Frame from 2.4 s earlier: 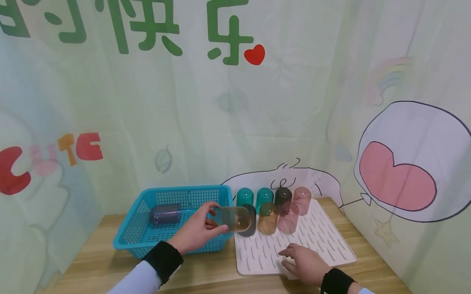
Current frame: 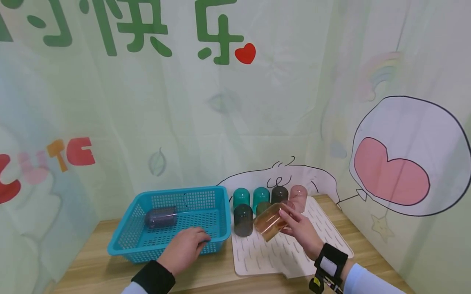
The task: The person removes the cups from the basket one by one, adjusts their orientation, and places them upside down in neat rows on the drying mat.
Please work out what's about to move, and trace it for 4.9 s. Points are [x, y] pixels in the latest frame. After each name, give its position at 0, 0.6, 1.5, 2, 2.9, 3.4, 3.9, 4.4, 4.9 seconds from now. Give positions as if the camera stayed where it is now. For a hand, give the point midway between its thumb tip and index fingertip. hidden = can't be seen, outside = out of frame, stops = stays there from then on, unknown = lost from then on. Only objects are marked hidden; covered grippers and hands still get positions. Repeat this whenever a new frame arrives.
translucent amber cup: [271, 221] [291, 207] [313, 201] [308, 208] [304, 212] stops
right hand: [271, 206] [290, 192] [307, 189] [299, 197] [294, 203] [295, 202] [295, 203] [284, 239] [279, 264]

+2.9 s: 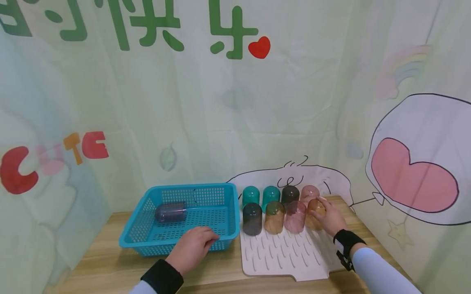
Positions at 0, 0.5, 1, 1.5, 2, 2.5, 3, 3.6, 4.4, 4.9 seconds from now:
left hand: [210, 238] [209, 239] [210, 238] [209, 237] [209, 237] [210, 238] [196, 220] [165, 202] [161, 205] [162, 205]
right hand: [305, 204] [306, 203] [306, 204] [293, 241] [288, 266] [288, 271] stops

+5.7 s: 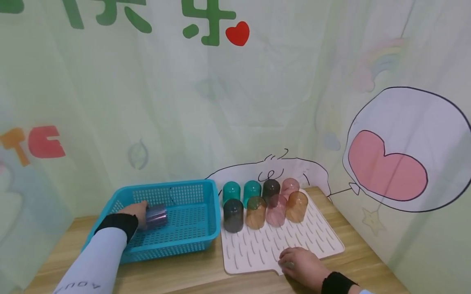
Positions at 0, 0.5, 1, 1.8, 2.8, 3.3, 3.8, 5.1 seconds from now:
translucent pink cup: [152, 217] [161, 211] [174, 209] [193, 220] [218, 241] [226, 248] [228, 252] [233, 251]
left hand: [140, 215] [149, 211] [164, 207] [179, 214] [202, 230] [208, 237] [210, 241] [206, 234]
right hand: [271, 266] [271, 267] [271, 267] [271, 268] [272, 268] [271, 268] [244, 237] [212, 251]

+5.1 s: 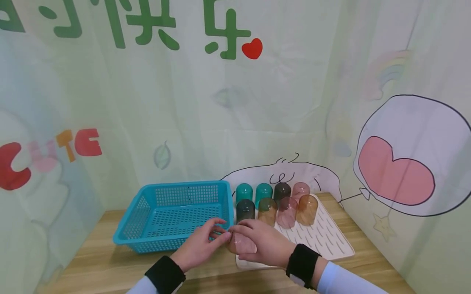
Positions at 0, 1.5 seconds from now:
translucent pink cup: [244, 242] [253, 237]
left hand: [220, 226] [194, 234]
right hand: [225, 242] [243, 226]

